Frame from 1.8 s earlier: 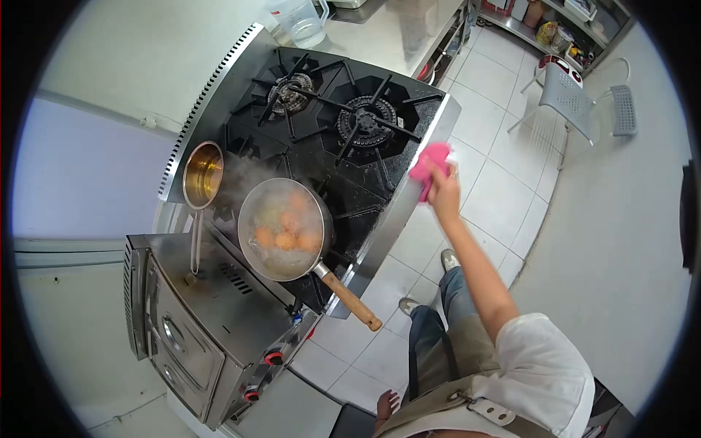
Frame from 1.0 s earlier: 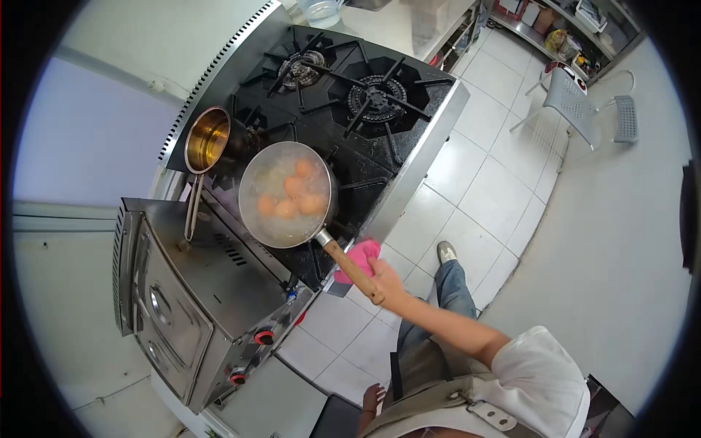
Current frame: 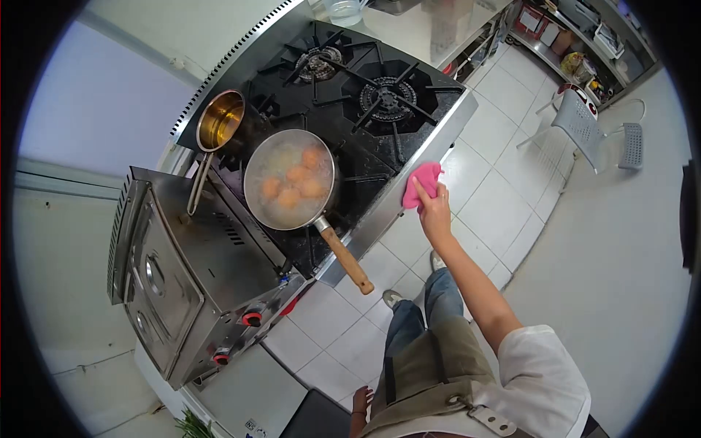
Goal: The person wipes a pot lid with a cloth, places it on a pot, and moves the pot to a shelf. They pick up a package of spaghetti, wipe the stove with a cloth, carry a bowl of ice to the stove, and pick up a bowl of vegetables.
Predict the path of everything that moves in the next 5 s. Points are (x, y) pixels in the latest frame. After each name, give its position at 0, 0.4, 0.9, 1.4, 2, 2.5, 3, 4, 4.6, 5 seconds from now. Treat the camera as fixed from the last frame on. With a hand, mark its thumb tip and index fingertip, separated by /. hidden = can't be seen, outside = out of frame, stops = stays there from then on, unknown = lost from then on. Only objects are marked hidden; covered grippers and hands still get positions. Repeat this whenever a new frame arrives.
pink cloth: (422, 184) (401, 204) (472, 35) (439, 52) stops
left hand: (365, 388)/(368, 385) (377, 369)/(377, 366) (399, 373)/(400, 371) (351, 325)/(353, 324) (357, 321)/(356, 319) (415, 384)/(415, 377) (390, 413)/(390, 404) outside outside outside
right hand: (424, 208)/(411, 185) (416, 216)/(399, 195) (483, 28)/(482, 14) (472, 292)/(477, 285) (384, 420)/(380, 417) (322, 435)/(320, 430) (312, 431)/(311, 427) outside outside outside

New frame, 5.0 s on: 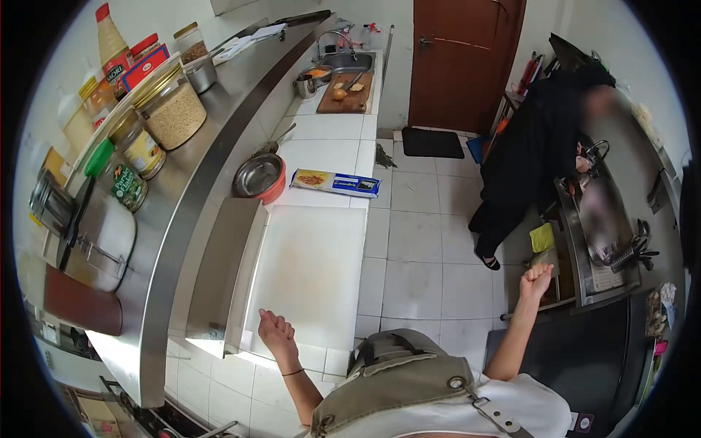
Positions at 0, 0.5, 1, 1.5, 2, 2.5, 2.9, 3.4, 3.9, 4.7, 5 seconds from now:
left hand: (259, 310)/(271, 329) (271, 317)/(270, 309) (283, 332)/(277, 312) (276, 321)/(260, 305) (291, 350)/(333, 318) (266, 316)/(266, 302) (298, 319)/(274, 318) (287, 308)/(264, 313) (300, 298)/(282, 303) (311, 278)/(295, 283) (313, 304)/(297, 309)
right hand: (551, 264)/(544, 273) (528, 256)/(528, 251) (514, 262)/(518, 249) (490, 270)/(482, 259) (530, 297)/(499, 252) (509, 257)/(502, 252) (495, 242)/(508, 227) (418, 231)/(414, 220) (501, 153)/(492, 155) (378, 183)/(381, 194) (374, 186)/(379, 195)

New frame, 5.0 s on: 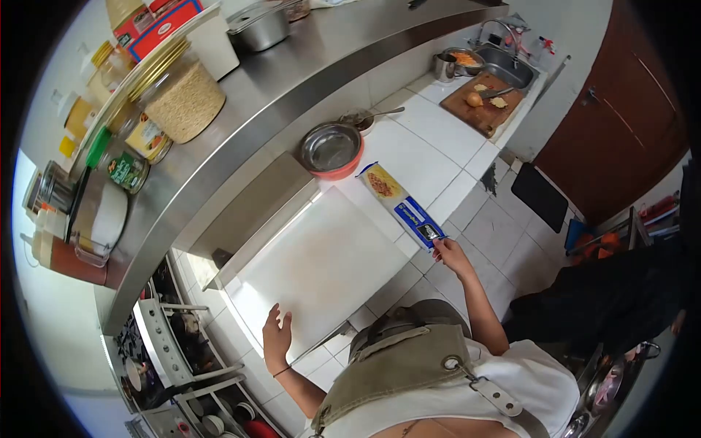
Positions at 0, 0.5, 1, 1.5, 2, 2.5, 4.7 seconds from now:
left hand: (289, 314)/(276, 305) (285, 325)/(273, 316) (289, 311)/(279, 300) (276, 318)/(272, 306) outside unknown
right hand: (435, 239)/(434, 250) (439, 239)/(432, 250) (449, 258)/(443, 260) (404, 310)/(403, 314) (292, 413)/(298, 409) outside outside

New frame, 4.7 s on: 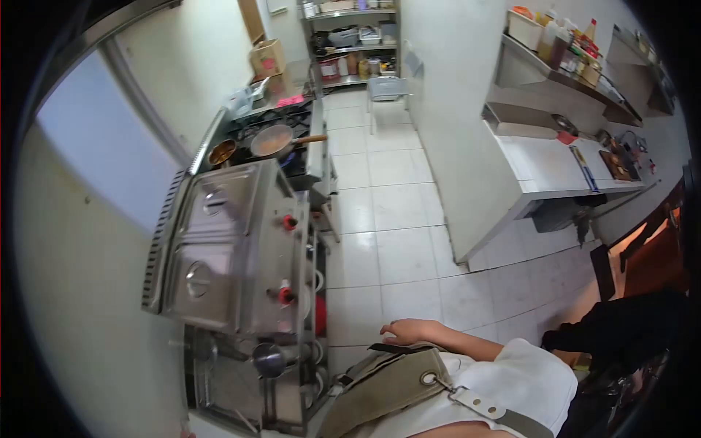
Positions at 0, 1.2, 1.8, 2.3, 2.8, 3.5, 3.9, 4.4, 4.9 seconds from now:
steel bowl of ice: hidden hidden (656, 199) (659, 194) (584, 153) (412, 94) (349, 73) (304, 78) (285, 86)
left hand: outside/(207, 421) (476, 176)/(465, 171) (514, 187)/(500, 187) (499, 190)/(484, 190) (432, 198)/(414, 200) (364, 161)/(353, 167) (329, 107)/(323, 110) (286, 80)/(281, 83) (296, 81)/(292, 86)
right hand: (399, 333)/(397, 323) (662, 224)/(655, 235) (659, 210)/(657, 211) (662, 210)/(661, 211) (600, 174)/(596, 176) (434, 96)/(425, 100) (365, 70)/(360, 75) (314, 75)/(311, 80) (294, 89)/(299, 92)

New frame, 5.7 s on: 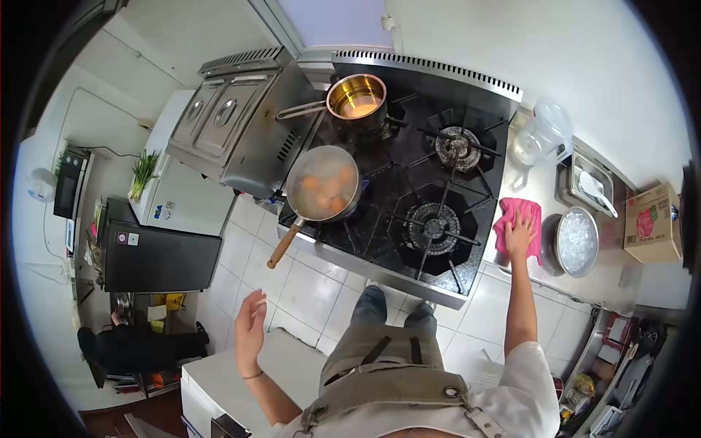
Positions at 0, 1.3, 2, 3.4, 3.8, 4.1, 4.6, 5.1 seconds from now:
pink cloth: (518, 228) (509, 251) (509, 251) hidden hidden hidden hidden hidden
left hand: (264, 303)/(262, 290) (304, 255)/(317, 271) (276, 327)/(274, 324) (184, 328)/(189, 331) (175, 344)/(182, 346) (168, 362)/(174, 364) (173, 388)/(177, 388) outside
right hand: (510, 223)/(520, 208) (437, 348)/(435, 347) (407, 318)/(406, 316) (203, 242)/(207, 242) (203, 281)/(207, 280) (187, 306)/(190, 304) (187, 327)/(188, 325) (180, 389)/(183, 388)

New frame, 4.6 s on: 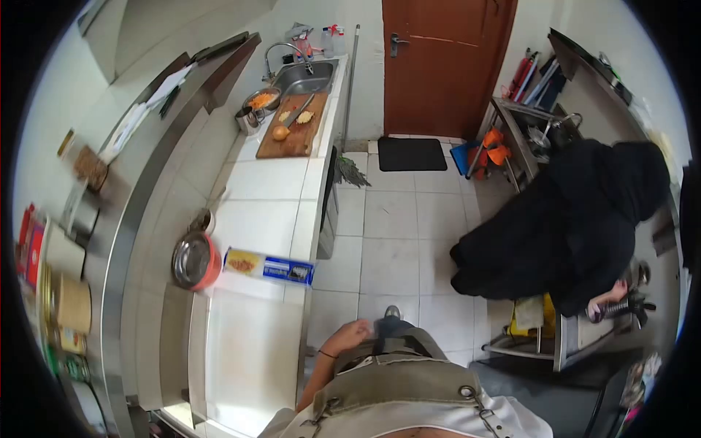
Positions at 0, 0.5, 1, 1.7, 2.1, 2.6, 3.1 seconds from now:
steel bowl of shredded carrot and cabbage: (263, 102) (263, 102) (263, 102) (264, 97) (292, 85) (300, 140) (289, 154)
small steel mug: (248, 120) (248, 120) (248, 120) (248, 120) (248, 120) (258, 124) (273, 86)
left hand: (369, 331)/(368, 325) (312, 176)/(305, 168) (272, 120)/(264, 118) (272, 121)/(264, 123) (283, 98)/(281, 109) (301, 135)/(300, 148) (291, 147)/(288, 158)
right hand: (442, 368)/(442, 369) (429, 223)/(428, 226) (356, 110)/(354, 107) (277, 89)/(279, 92) (298, 73)/(299, 74) (259, 110)/(259, 112) (289, 75)/(290, 78)

